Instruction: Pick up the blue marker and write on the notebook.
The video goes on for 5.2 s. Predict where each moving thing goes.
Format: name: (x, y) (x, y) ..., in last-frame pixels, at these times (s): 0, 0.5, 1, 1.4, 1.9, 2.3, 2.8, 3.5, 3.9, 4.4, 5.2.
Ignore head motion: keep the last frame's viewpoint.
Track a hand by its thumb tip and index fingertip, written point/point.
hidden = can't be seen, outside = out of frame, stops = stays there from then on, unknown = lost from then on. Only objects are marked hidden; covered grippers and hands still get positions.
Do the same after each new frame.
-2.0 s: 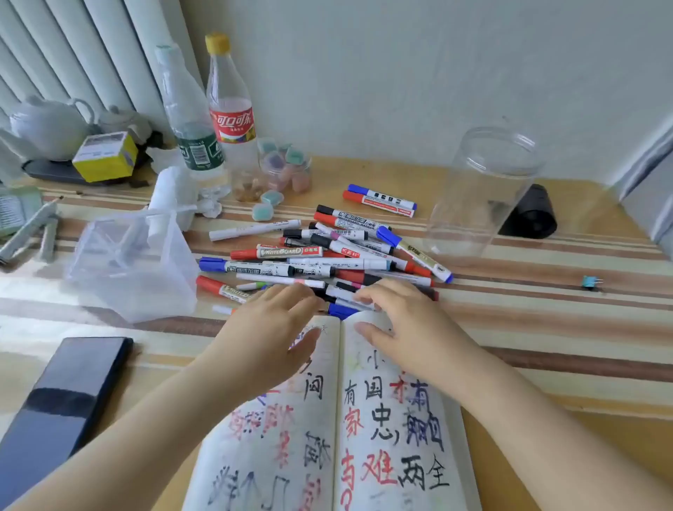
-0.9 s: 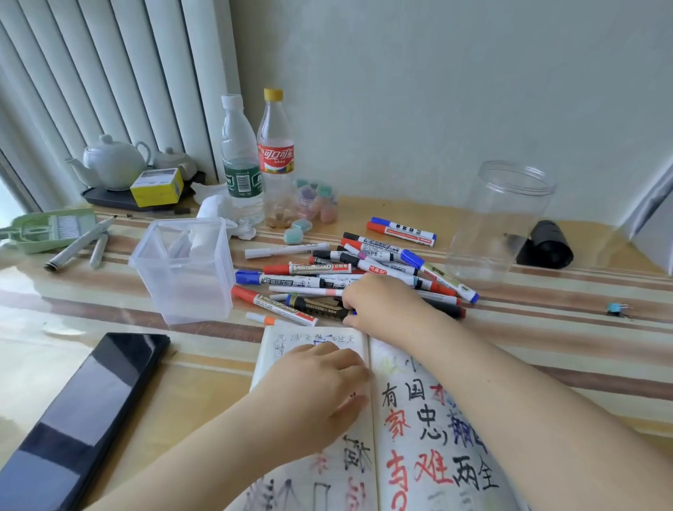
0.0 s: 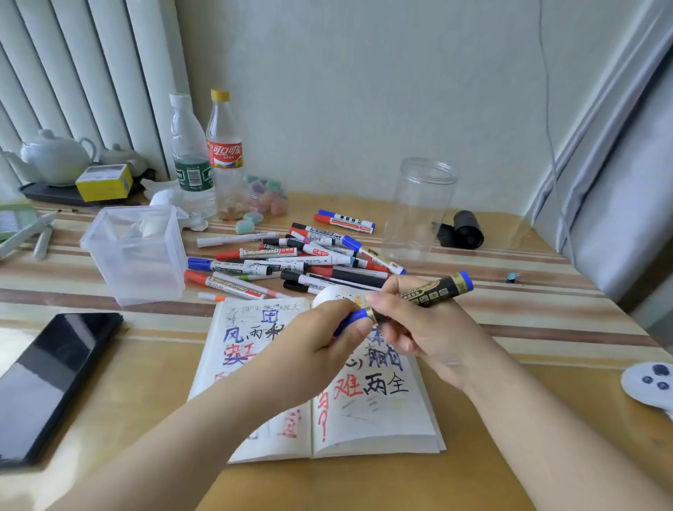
black and gold marker with blue end: (412, 299) (400, 304) (387, 278) (378, 260) (349, 276) (346, 336) (379, 328) (448, 323) (416, 336) (371, 296) (361, 292)
blue cap of black and gold marker: (352, 319) (345, 322) (332, 311) (322, 301) (310, 290) (318, 334) (248, 329) (193, 341) stops
left hand: (373, 319)/(362, 332) (359, 329)/(331, 350) (359, 308)/(357, 342) (349, 276)/(340, 317) (319, 285)/(308, 309) (330, 336)/(326, 344) (259, 339)/(269, 329) (381, 463)/(361, 370) (281, 401)/(323, 386) (335, 418)/(347, 390) (335, 349)/(331, 363)
right hand: (364, 295)/(388, 314) (355, 300)/(382, 320) (364, 271)/(351, 303) (365, 250)/(346, 281) (364, 253)/(377, 296) (327, 341)/(323, 329) (378, 335)/(360, 302) (409, 330)/(413, 306) (383, 329)/(377, 319) (343, 276)/(332, 283) (331, 285)/(342, 300)

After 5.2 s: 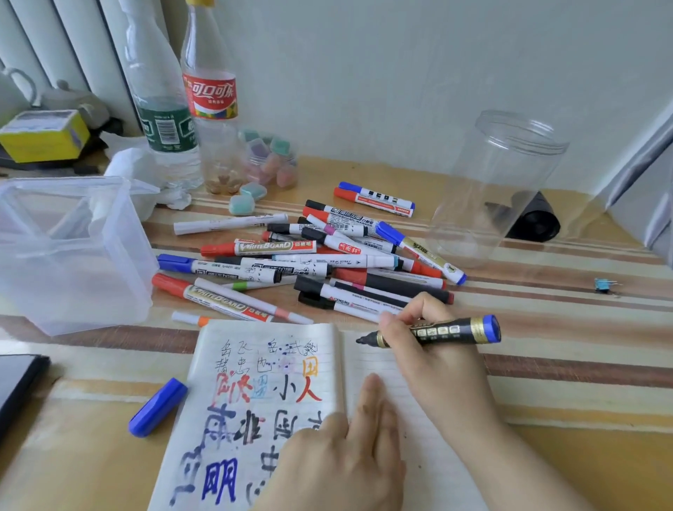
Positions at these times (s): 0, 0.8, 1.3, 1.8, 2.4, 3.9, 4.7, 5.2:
black and gold marker with blue end: (431, 333) (426, 344) (434, 342) (438, 343) (456, 337) (481, 351) (440, 358) (405, 346)
blue cap of black and gold marker: (158, 408) (158, 408) (158, 408) (158, 408) (158, 408) (358, 369) (364, 378) (359, 341)
left hand: (388, 424)/(373, 425) (390, 428)/(378, 413) (391, 429)/(377, 412) (392, 431)/(378, 414) (392, 436)/(373, 424) (343, 379)/(369, 371) (367, 396)/(368, 373) (361, 350)/(367, 339)
right hand: (380, 315)/(397, 340) (375, 327)/(401, 353) (386, 330)/(406, 347) (386, 327)/(408, 348) (412, 314)/(432, 346) (436, 332)/(454, 367) (395, 330)/(441, 376) (380, 362)/(373, 301)

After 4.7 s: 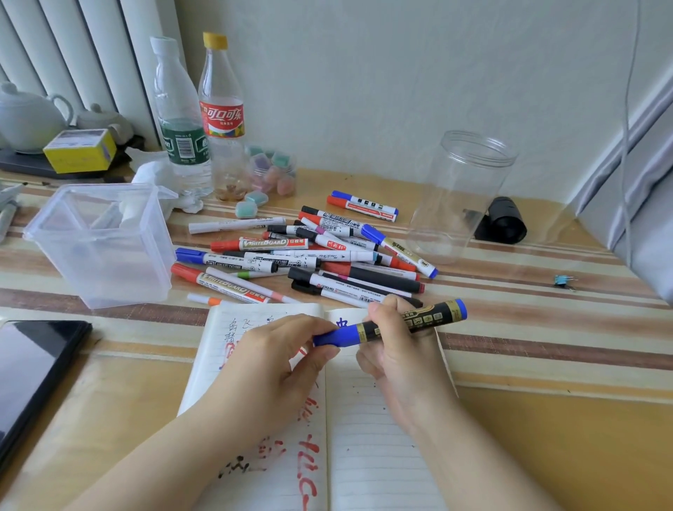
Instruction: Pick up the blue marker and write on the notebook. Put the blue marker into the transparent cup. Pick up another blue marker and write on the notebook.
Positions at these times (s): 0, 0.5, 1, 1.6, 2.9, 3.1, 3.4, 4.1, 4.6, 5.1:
black and gold marker with blue end: (397, 325) (367, 312) (549, 83) (458, 184) (441, 222) stops
blue cap of black and gold marker: (336, 337) (331, 306) (605, 31) (474, 153) (431, 199) stops
white and gold marker with blue end: (401, 252) (401, 252) (401, 252) (401, 252) (401, 252) (396, 251) (399, 259) (397, 268) (425, 307) (415, 315)
blue cap of white and gold marker: (373, 234) (373, 234) (373, 234) (373, 234) (373, 234) (378, 235) (373, 244) (347, 269) (358, 338) (342, 340)
left hand: (335, 344)/(340, 334) (331, 311)/(335, 302) (339, 301)/(345, 277) (335, 315)/(345, 301) (326, 317)/(340, 316) (327, 321)/(341, 320) (325, 322)/(339, 321) (341, 288)/(349, 245) (406, 357)/(378, 359) (378, 357)/(348, 372)
right hand: (362, 302)/(394, 334) (345, 320)/(342, 276) (551, 56)/(550, 59) (463, 136)/(482, 179) (487, 141)/(485, 142) (414, 263)/(417, 267) (418, 264)/(426, 269) (426, 268)/(421, 262) (371, 310)/(394, 332) (359, 317)/(400, 342)

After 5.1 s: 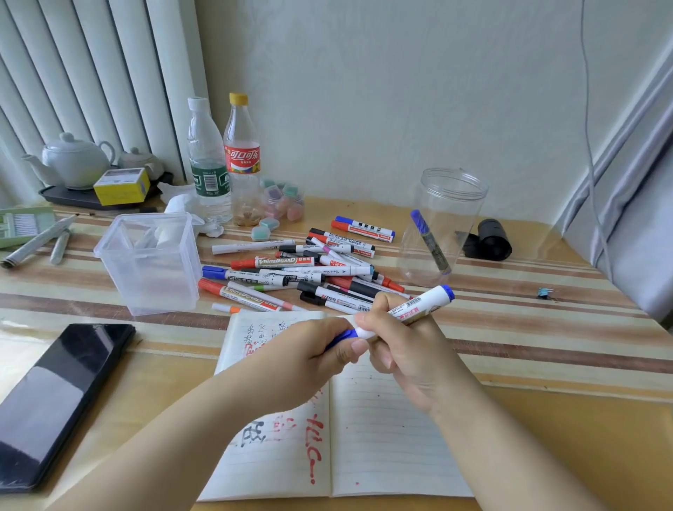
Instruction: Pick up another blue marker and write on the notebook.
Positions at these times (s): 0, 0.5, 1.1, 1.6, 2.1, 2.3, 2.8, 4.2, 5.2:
white and gold marker with blue end: (401, 314) (362, 301) (376, 307) (387, 312) (396, 296) (397, 310) (402, 322) (403, 327) (412, 326)
blue cap of white and gold marker: (342, 337) (315, 321) (324, 349) (287, 320) (365, 390) (363, 393) (361, 397) (360, 397) (358, 391)
left hand: (367, 340)/(346, 359) (339, 319)/(326, 329) (348, 354)/(336, 371) (316, 333)/(300, 324) (362, 397)/(348, 393) (360, 397)/(350, 394) (361, 402)/(367, 383) (363, 403)/(368, 377) (363, 401)/(368, 384)
right hand: (355, 315)/(386, 332) (352, 308)/(377, 334) (333, 355)/(339, 325) (385, 319)/(378, 270) (378, 327)/(366, 298) (378, 285)/(363, 304) (373, 315)/(385, 324) (375, 318)/(393, 333) (380, 312)/(398, 329)

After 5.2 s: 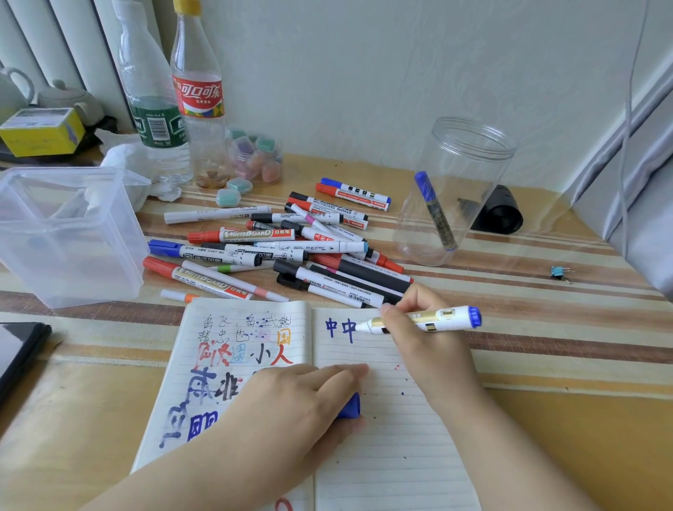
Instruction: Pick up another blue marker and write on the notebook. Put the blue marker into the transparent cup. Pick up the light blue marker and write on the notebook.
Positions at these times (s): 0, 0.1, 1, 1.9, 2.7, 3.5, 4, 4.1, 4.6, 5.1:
white and gold marker with blue end: (419, 321) (435, 314) (455, 357) (377, 334) (526, 99) (451, 219) stops
blue cap of white and gold marker: (350, 406) (342, 385) (356, 380) (321, 329) (577, 44) (482, 193) stops
white marker with light blue ends: (311, 247) (311, 247) (311, 247) (311, 247) (311, 247) (311, 247) (311, 247) (302, 249) (338, 241) (361, 282)
white cap with light blue tip: hidden hidden hidden hidden hidden hidden hidden hidden (270, 222) (333, 359)
left hand: (357, 424)/(362, 397) (360, 404)/(360, 386) (388, 393)/(368, 389) (356, 309)/(325, 320) (350, 336)/(351, 347) (347, 343)/(349, 354) (335, 337)/(338, 348) (336, 335)/(339, 347) (304, 300)/(308, 295) (339, 313)/(364, 294)
right hand: (378, 304)/(402, 326) (398, 291)/(413, 319) (396, 329)/(439, 361) (375, 342)/(366, 304) (512, 74)/(527, 95) (470, 115)/(464, 146) (335, 249)/(331, 229) (327, 248)/(327, 229) (371, 264)/(370, 248) (330, 329)/(312, 326)

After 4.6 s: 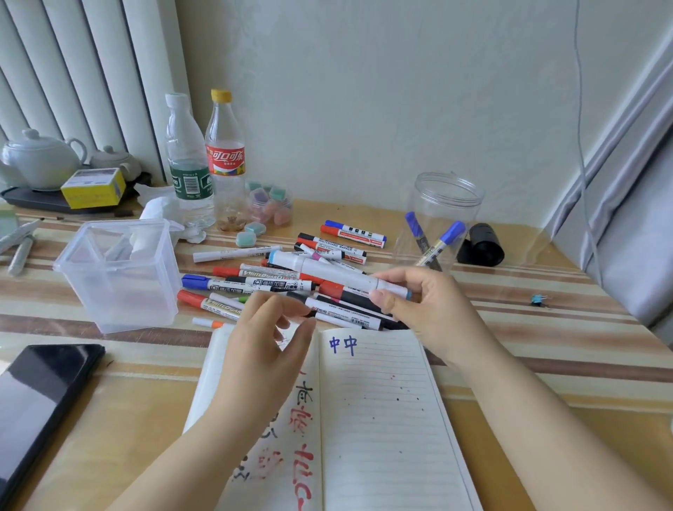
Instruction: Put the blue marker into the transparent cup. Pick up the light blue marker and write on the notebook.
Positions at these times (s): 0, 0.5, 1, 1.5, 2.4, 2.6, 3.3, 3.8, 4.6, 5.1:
white marker with light blue ends: (339, 274) (356, 303) (395, 341) (399, 344) (358, 387) (354, 390) (390, 381) (416, 367) (423, 334) (420, 337)
white cap with light blue tip: (286, 260) (336, 367) (334, 350) (339, 352) (332, 377) (328, 376) (314, 372) (318, 352) (366, 412) (364, 411)
left hand: (313, 322)/(316, 317) (340, 328)/(360, 315) (352, 354)/(351, 348) (354, 360)/(331, 372) (345, 372)/(331, 400) (344, 372)/(325, 402) (341, 365)/(331, 393) (339, 342)/(328, 363) (375, 416)/(369, 402) (373, 414)/(372, 396)
right hand: (366, 292)/(364, 279) (333, 342)/(320, 341) (348, 335)/(361, 350) (349, 334)/(369, 355) (327, 385)/(329, 367) (322, 388)/(321, 364) (332, 381)/(338, 369) (397, 329)/(396, 300) (376, 326)/(381, 342) (381, 335)/(394, 348)

